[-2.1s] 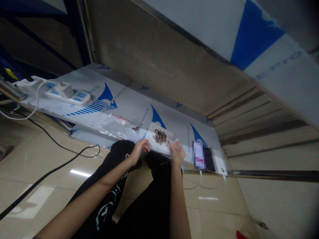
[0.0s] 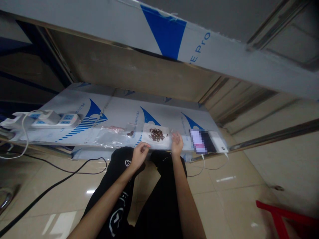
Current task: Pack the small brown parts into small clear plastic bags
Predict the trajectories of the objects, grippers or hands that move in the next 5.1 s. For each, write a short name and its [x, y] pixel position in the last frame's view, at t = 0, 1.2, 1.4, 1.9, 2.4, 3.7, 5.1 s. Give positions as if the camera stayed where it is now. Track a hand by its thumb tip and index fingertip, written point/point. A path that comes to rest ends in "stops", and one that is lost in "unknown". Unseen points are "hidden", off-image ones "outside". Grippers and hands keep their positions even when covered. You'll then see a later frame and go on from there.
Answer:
small clear plastic zip bag: [174, 137] [172, 136] [172, 136] [168, 135] [159, 140] [153, 151] [152, 154]
left hand: [147, 148]/[150, 148] [148, 149]/[150, 149] [149, 149]/[151, 149] [149, 151]/[151, 152] [152, 152]/[150, 140] [149, 147]/[149, 149] [150, 146]/[149, 147]
right hand: [175, 136]/[177, 132] [171, 135]/[172, 131] [172, 135]/[172, 131] [171, 135]/[168, 132] [163, 142]/[164, 136] [159, 145]/[157, 146] [154, 147]/[153, 148]

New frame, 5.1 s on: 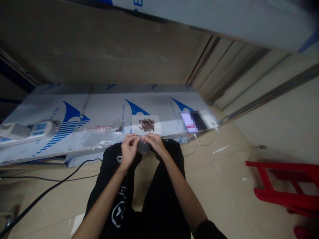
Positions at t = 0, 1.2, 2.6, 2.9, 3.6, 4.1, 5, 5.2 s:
small clear plastic zip bag: [144, 145] [142, 137] hidden hidden hidden hidden hidden hidden
small clear plastic zip bag: [119, 125] [119, 125] hidden [118, 125] [136, 132] [144, 142] [139, 146] [139, 145]
left hand: [139, 138]/[139, 138] [140, 138]/[141, 140] [122, 129]/[117, 123] [121, 129]/[120, 128] [132, 137]/[140, 132] [145, 144]/[147, 141] [137, 138]/[137, 145] [136, 138]/[137, 144]
right hand: [144, 137]/[143, 139] [145, 132]/[146, 136] [146, 134]/[146, 131] [147, 134]/[147, 131] [147, 131]/[144, 131] [148, 133]/[147, 134] [137, 143]/[137, 142] [138, 142]/[138, 142]

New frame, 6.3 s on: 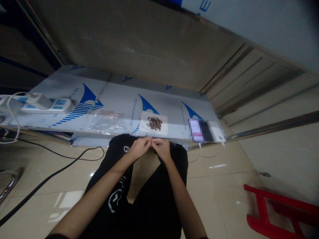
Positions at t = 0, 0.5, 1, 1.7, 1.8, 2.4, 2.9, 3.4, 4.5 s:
small clear plastic zip bag: [152, 143] [152, 142] [151, 140] [147, 133] [150, 130] [165, 128] [165, 124] stops
left hand: [151, 141]/[150, 146] [149, 141]/[147, 145] [148, 142]/[144, 147] [140, 131]/[142, 136] [140, 129]/[143, 133] [145, 135]/[147, 137] [145, 136]/[147, 137] stops
right hand: [151, 141]/[150, 140] [155, 140]/[154, 139] [155, 141]/[155, 134] [154, 136]/[153, 133] [158, 134]/[157, 131] [165, 123]/[170, 119] [167, 121]/[170, 119] [159, 127]/[165, 121] [162, 123]/[164, 123]

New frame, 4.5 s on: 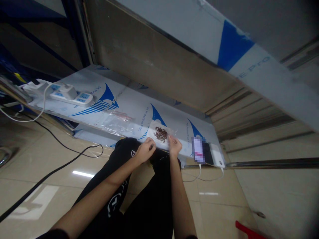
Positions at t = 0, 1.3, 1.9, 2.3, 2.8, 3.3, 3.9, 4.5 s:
small clear plastic zip bag: [171, 137] [158, 144] [158, 142] [154, 144] [156, 149] [156, 148] [156, 149] [153, 149]
left hand: [155, 146]/[156, 148] [153, 143]/[156, 141] [155, 142]/[155, 142] [152, 138]/[151, 138] [153, 140]/[154, 141] stops
right hand: [169, 136]/[170, 136] [160, 146]/[164, 139] [160, 143]/[159, 142] [155, 143]/[156, 140] [162, 143]/[161, 141] [163, 143]/[161, 142] [163, 143]/[161, 143] [157, 144]/[157, 144]

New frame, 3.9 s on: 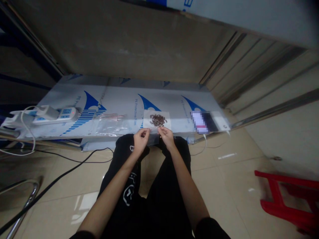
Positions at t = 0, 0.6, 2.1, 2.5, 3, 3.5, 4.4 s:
small clear plastic zip bag: [154, 136] [151, 137] [152, 136] [153, 136] [151, 132] [109, 116] [119, 120]
left hand: [149, 130]/[150, 131] [150, 131]/[150, 131] [150, 130]/[151, 129] [149, 130]/[150, 134] [151, 133]/[147, 127] [111, 120]/[103, 114] [127, 124]/[111, 117]
right hand: [158, 128]/[157, 129] [153, 132]/[154, 132] [154, 130]/[155, 130] [156, 129]/[157, 134] [157, 127]/[156, 127] [160, 125]/[158, 124] [161, 126]/[159, 123]

